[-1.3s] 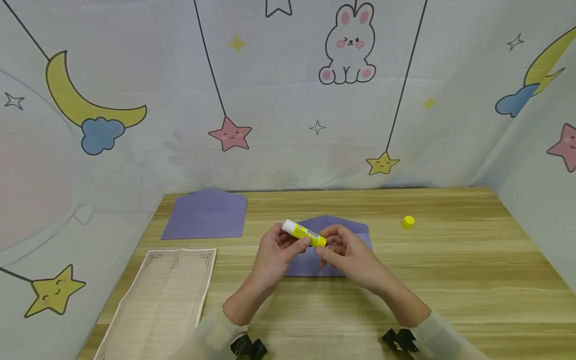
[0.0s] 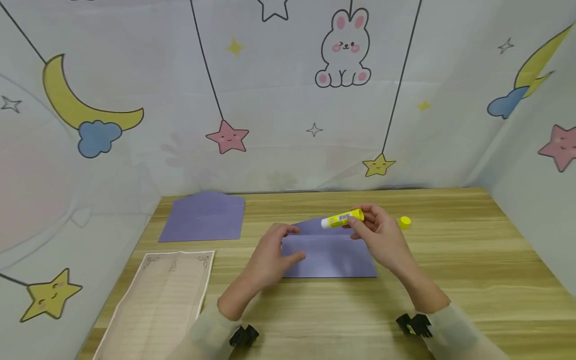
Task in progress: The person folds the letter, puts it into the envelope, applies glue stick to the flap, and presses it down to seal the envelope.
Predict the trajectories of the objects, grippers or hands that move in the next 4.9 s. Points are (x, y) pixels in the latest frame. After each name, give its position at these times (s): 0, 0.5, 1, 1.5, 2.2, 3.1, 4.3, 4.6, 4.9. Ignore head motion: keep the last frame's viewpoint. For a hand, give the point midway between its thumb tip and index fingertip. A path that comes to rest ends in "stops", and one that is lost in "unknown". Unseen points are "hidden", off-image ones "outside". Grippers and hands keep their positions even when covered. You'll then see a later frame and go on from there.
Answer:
yellow glue stick: (343, 219) (343, 230) (337, 238) (313, 238) (342, 239) (319, 241) (310, 240) (319, 231) (330, 223)
left hand: (298, 242) (294, 248) stops
right hand: (342, 214) (334, 224) (326, 233) (304, 235) (332, 237) (309, 238) (301, 238) (309, 228) (324, 217)

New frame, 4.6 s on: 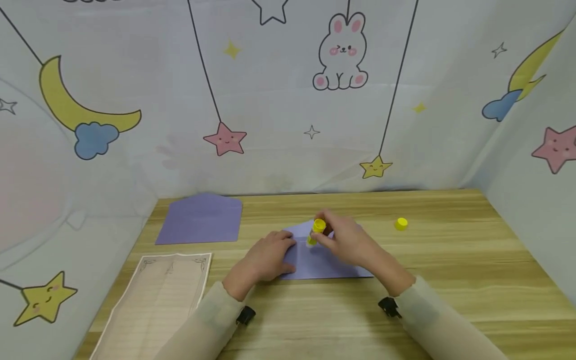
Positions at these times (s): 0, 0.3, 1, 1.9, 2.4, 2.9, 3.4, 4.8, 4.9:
yellow glue stick: (317, 232) (328, 224) (320, 214) (310, 224) stops
left hand: (291, 253) (292, 253) (306, 227) stops
right hand: (307, 229) (322, 219) (327, 217) (318, 230) stops

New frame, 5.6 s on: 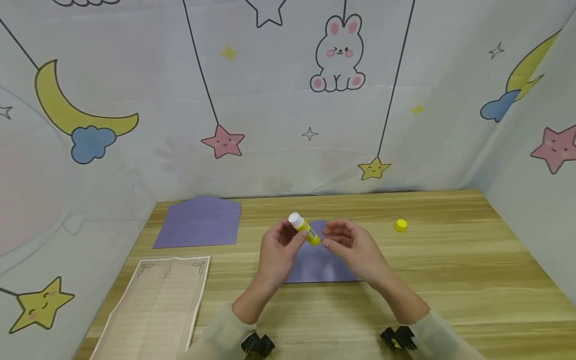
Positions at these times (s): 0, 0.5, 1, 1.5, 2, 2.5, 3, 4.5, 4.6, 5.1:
yellow glue stick: (305, 229) (292, 223) (287, 229) (290, 231) (298, 233) (302, 236) (306, 239) stops
yellow glue stick cap: (400, 225) (400, 224) (399, 224) (388, 221) (343, 227) (330, 233) (328, 236) (324, 239) stops
left hand: (300, 228) (291, 224) (287, 227) (291, 231) (298, 233) (302, 237) (305, 241) stops
right hand: (319, 232) (370, 211) (389, 220) (376, 220) (335, 227) (322, 233) (320, 236) (319, 240) stops

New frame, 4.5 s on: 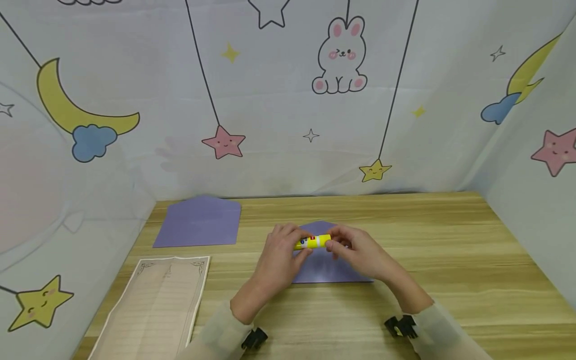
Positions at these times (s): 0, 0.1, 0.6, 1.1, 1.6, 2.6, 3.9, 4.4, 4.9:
yellow glue stick: (310, 242) (309, 242) (309, 242) (310, 242) (311, 244) (304, 238) (329, 232) (371, 220) (400, 215)
yellow glue stick cap: (325, 240) (325, 240) (325, 240) (324, 240) (324, 241) (302, 220) (313, 223) (357, 212) (388, 209)
left hand: (308, 245) (307, 245) (308, 245) (307, 245) (309, 247) (301, 233) (302, 233) (293, 233) (289, 235)
right hand: (319, 242) (319, 241) (318, 242) (318, 242) (319, 244) (315, 244) (322, 237) (363, 222) (393, 220)

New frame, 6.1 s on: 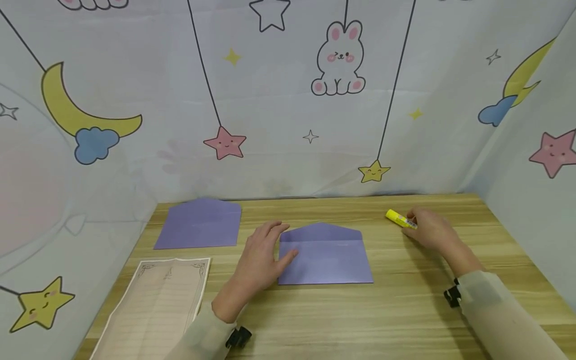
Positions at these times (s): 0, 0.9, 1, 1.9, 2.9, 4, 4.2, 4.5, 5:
right hand: (398, 223) (397, 220) (397, 220) (344, 228) (343, 238) (319, 253) (310, 254) (316, 255) (321, 257)

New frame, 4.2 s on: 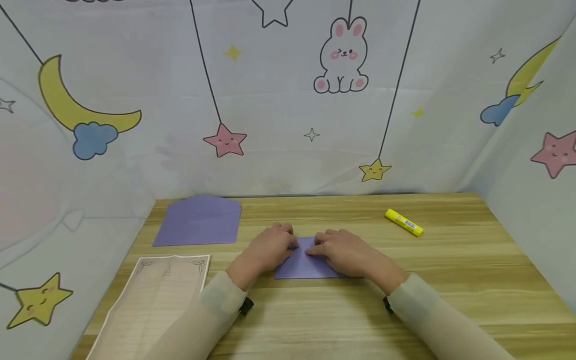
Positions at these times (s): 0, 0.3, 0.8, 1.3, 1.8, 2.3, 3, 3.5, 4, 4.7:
purple envelope: (319, 258) (317, 258) (320, 257) (321, 257) (321, 258) (321, 258) (318, 233) (317, 216) stops
left hand: (290, 249) (299, 255) (306, 258) (307, 258) (308, 258) (294, 260) (283, 244) (284, 226) (284, 224) (248, 217)
right hand: (310, 253) (316, 254) (321, 256) (324, 257) (330, 257) (338, 258) (343, 242) (339, 226) (339, 225) (354, 224)

